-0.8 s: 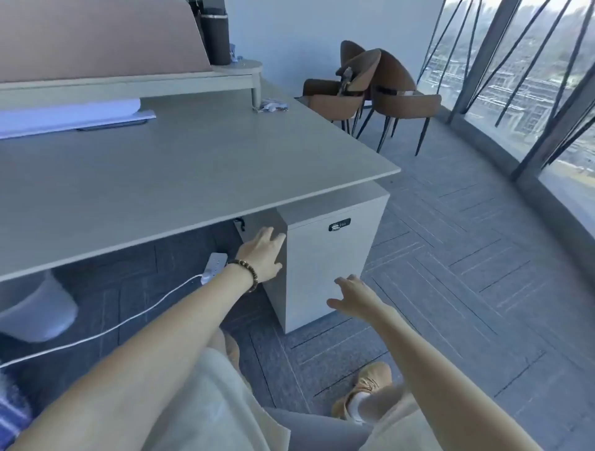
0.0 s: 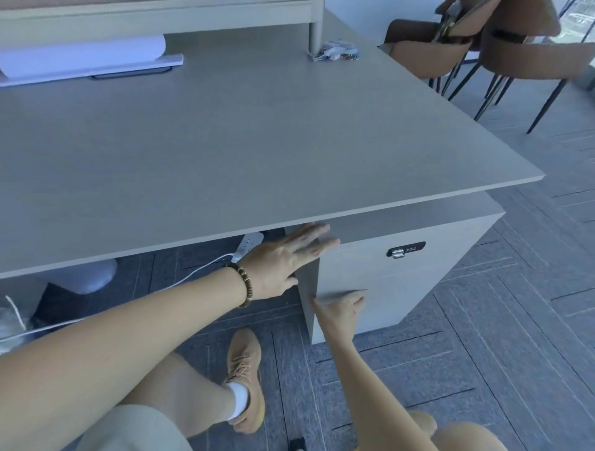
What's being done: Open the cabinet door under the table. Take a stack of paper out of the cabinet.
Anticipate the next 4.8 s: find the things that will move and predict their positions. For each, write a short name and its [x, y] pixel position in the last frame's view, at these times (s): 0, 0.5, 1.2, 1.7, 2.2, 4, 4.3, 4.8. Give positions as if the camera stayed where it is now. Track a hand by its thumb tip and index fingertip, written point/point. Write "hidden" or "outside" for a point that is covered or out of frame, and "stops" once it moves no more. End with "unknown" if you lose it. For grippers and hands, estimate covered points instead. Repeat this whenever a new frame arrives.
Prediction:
grey cabinet door: [377, 305] [384, 305] [409, 346] [461, 339] [476, 354] stops
stack of white paper: hidden hidden [352, 304] [352, 304] [352, 304] [349, 316] [351, 323] [374, 347]
left hand: [295, 277]/[335, 236] [298, 279]/[334, 235] [312, 302]/[341, 239] [329, 305]/[340, 240] [356, 335]/[357, 298] [338, 345]/[321, 339] [340, 345]/[329, 343] [355, 355]/[344, 342]
right hand: [306, 295]/[365, 290] [313, 304]/[374, 293] [416, 415]/[418, 371] [458, 405]/[475, 387] [454, 372]/[467, 368] [381, 344]/[379, 339] [377, 342]/[375, 347] [401, 368]/[402, 365]

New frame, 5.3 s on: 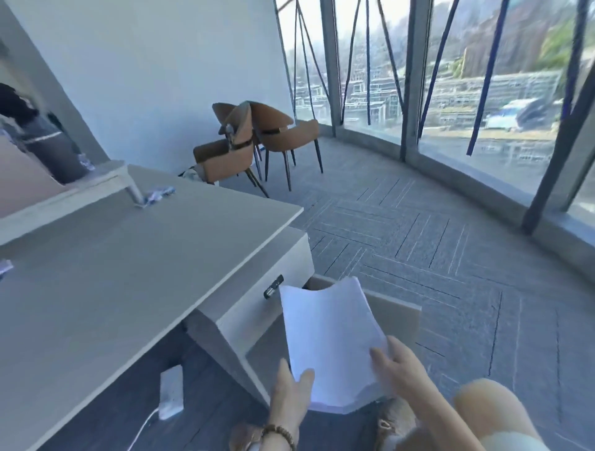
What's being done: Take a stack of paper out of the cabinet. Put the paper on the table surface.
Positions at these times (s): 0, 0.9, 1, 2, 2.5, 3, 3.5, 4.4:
stack of white paper: [333, 344] [139, 264] [132, 259] [110, 224] [115, 224] [125, 229] [177, 236] [183, 220]
left hand: [310, 371]/[306, 369] [99, 338]/[105, 282] [108, 318]/[96, 270] [96, 263]/[105, 270] [108, 266]/[100, 263] [112, 258]/[107, 256] [159, 242]/[144, 250] [169, 226]/[150, 231]
right hand: [373, 350]/[372, 354] [196, 238]/[191, 238] [170, 235]/[176, 240] [131, 201]/[131, 196] [140, 204]/[150, 212] [163, 224]/[177, 229] [200, 218]/[209, 224] [201, 200]/[211, 198]

